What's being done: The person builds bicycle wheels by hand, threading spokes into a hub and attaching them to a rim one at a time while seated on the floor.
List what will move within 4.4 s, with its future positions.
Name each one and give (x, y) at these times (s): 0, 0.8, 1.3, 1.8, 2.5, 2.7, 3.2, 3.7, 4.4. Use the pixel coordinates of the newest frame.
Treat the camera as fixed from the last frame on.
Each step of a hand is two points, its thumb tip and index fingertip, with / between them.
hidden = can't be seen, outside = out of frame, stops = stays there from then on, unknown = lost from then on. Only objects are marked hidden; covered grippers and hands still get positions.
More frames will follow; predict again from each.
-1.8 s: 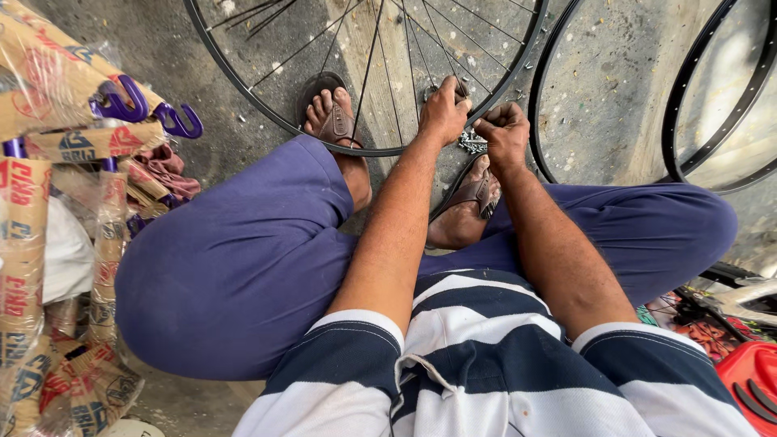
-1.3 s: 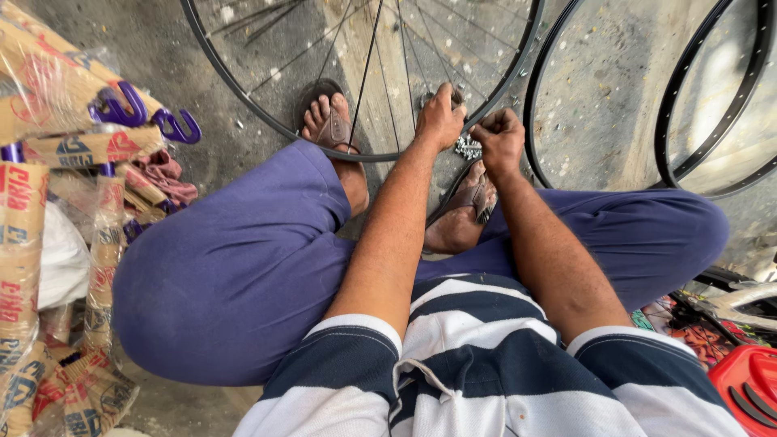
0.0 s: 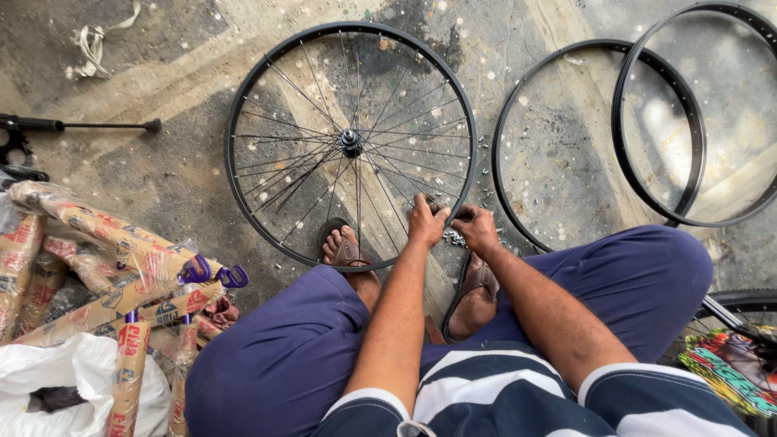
left hand: (448, 208)/(429, 198) (448, 206)/(423, 197) (442, 212)/(448, 207) (450, 210)/(444, 208) (451, 211)/(446, 208) (449, 211)/(446, 208) (448, 212)/(447, 208) (445, 194)/(439, 191) (357, 168)/(347, 157)
right hand: (448, 220)/(449, 212) (449, 221)/(451, 214) (449, 219)/(452, 213) (451, 223)/(455, 217) (452, 221)/(455, 214) (454, 225)/(458, 217) (457, 225)/(462, 218) (453, 209)/(459, 209) (419, 223)/(420, 214)

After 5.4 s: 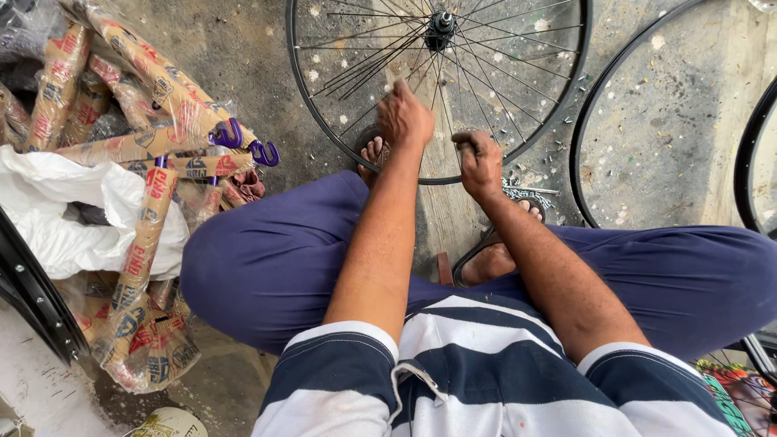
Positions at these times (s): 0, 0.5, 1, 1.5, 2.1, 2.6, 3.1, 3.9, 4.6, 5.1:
black spoked bicycle wheel: (438, 39) (432, 47) (429, 54) (424, 69) (437, 49) (484, 14) (410, 43) (348, 46) (337, 50) (325, 38)
left hand: (420, 95)/(407, 77) (437, 96)/(426, 73) (443, 94)/(429, 87) (477, 145)/(459, 131) (491, 162)/(478, 156) (540, 113)/(535, 111) (453, 130)/(457, 112) (395, 145)/(399, 131) (366, 160)/(374, 137) (361, 149)/(364, 119)
right hand: (468, 144)/(458, 139) (471, 171)/(471, 164) (457, 179)/(461, 178) (532, 169)/(531, 165) (518, 166)/(521, 172) (582, 104)/(586, 99) (489, 180)/(496, 169) (405, 202)/(406, 191) (388, 188)/(398, 183) (556, 12)/outside

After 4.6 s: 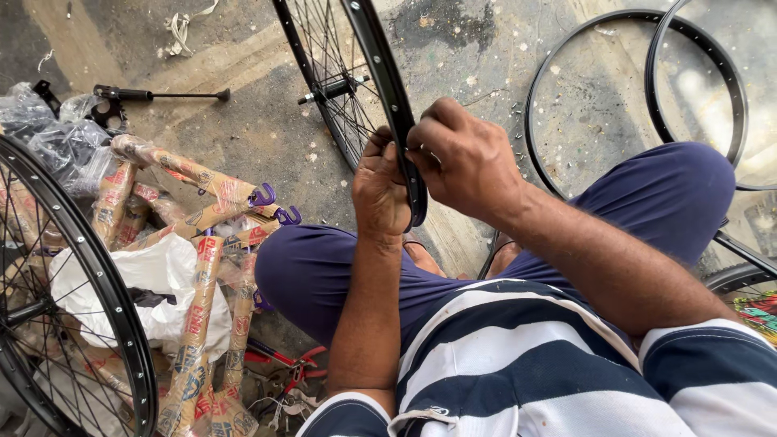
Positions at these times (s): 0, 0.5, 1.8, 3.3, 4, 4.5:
black spoked bicycle wheel: (352, 83) (339, 85) (348, 84) (346, 66) (344, 84) (357, 99)
right hand: (414, 151)/(420, 144) (482, 37)/(496, 11) (406, 157)/(402, 138) (416, 166)/(406, 140) (413, 149)/(407, 130) (405, 162)/(403, 146)

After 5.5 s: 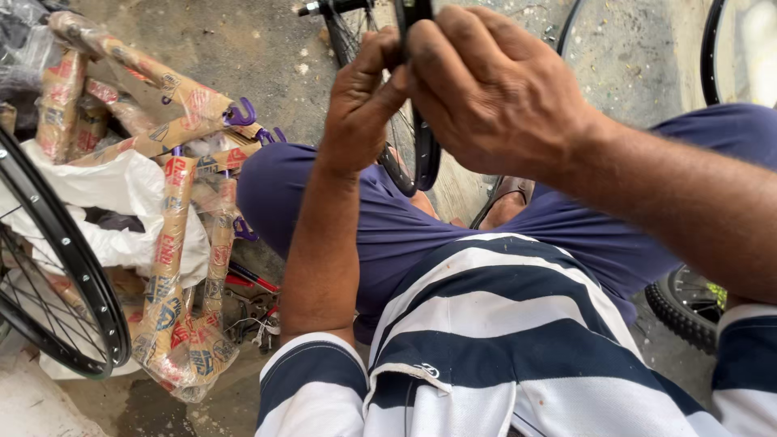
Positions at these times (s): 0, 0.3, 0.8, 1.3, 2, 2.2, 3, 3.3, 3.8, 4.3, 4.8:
black spoked bicycle wheel: (379, 49) (363, 37) outside outside outside (373, 7) (372, 8) (375, 10) (368, 7) (367, 13) (366, 19)
left hand: (408, 75)/(422, 66) (372, 72)/(382, 54) (404, 57)/(401, 45) (503, 11)/outside (457, 52)/(460, 17) (440, 57)/(451, 29) (428, 52)/(448, 43) (428, 56)/(449, 43) (421, 54)/(447, 46) (423, 70)/(446, 60) (422, 66)/(448, 62)
right hand: (408, 80)/(411, 45) (450, 52)/(453, 27) (502, 104)/(502, 95) (501, 74)/(501, 72) (509, 32)/(516, 16) (457, 50)/(452, 37) (449, 62)/(450, 47) (450, 69)/(446, 46) (440, 82)/(442, 56) (440, 96)/(442, 71) (439, 94)/(437, 68)

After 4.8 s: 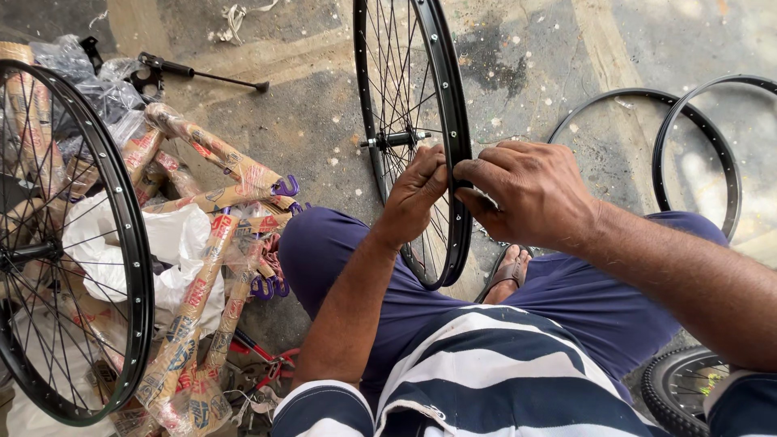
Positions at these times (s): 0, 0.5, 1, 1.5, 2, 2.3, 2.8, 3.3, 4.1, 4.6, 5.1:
black spoked bicycle wheel: (410, 136) (405, 134) (404, 137) (410, 130) (428, 116) (424, 115) (421, 117) (421, 117) (423, 109) stops
left hand: (448, 171)/(468, 170) (440, 164)/(458, 165) (436, 158)/(446, 156) (434, 171)/(427, 168) (461, 157)/(467, 154) (463, 147)/(467, 141) (460, 148)/(465, 142) (460, 148)/(464, 142) (467, 144)/(469, 138) (466, 149)/(469, 137) (462, 151)/(462, 136)
right hand: (462, 191)/(462, 173) (454, 188)/(456, 165) (452, 176)/(454, 156) (455, 144)/(462, 122) (529, 142)/(531, 130) (524, 215)/(518, 207) (528, 194)/(522, 184) (489, 175)/(491, 166) (483, 160)/(486, 151) (487, 164)/(486, 151) (483, 167)/(482, 149)

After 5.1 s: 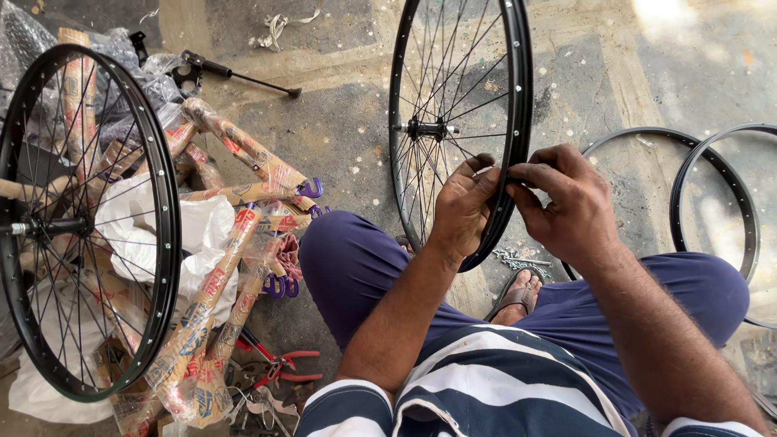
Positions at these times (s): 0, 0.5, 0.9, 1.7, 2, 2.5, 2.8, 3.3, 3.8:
black spoked bicycle wheel: (458, 125) (454, 127) (461, 135) (460, 126) (453, 124) (448, 115) (440, 99) (446, 111) (436, 90)
left hand: (490, 171)/(491, 157) (486, 172)/(486, 160) (498, 178)/(497, 166) (471, 155)/(475, 164) (431, 151)/(415, 154) (396, 153)/(391, 149) (439, 172)/(426, 179) (474, 180)/(457, 169) (463, 138)/(469, 142)
right hand: (511, 188)/(513, 171) (504, 206)/(532, 159) (515, 144)/(559, 99) (500, 117)/(549, 56) (477, 108)/(521, 45) (482, 89)/(512, 23) (467, 79)/outside (465, 79)/outside (509, 131)/(519, 112)

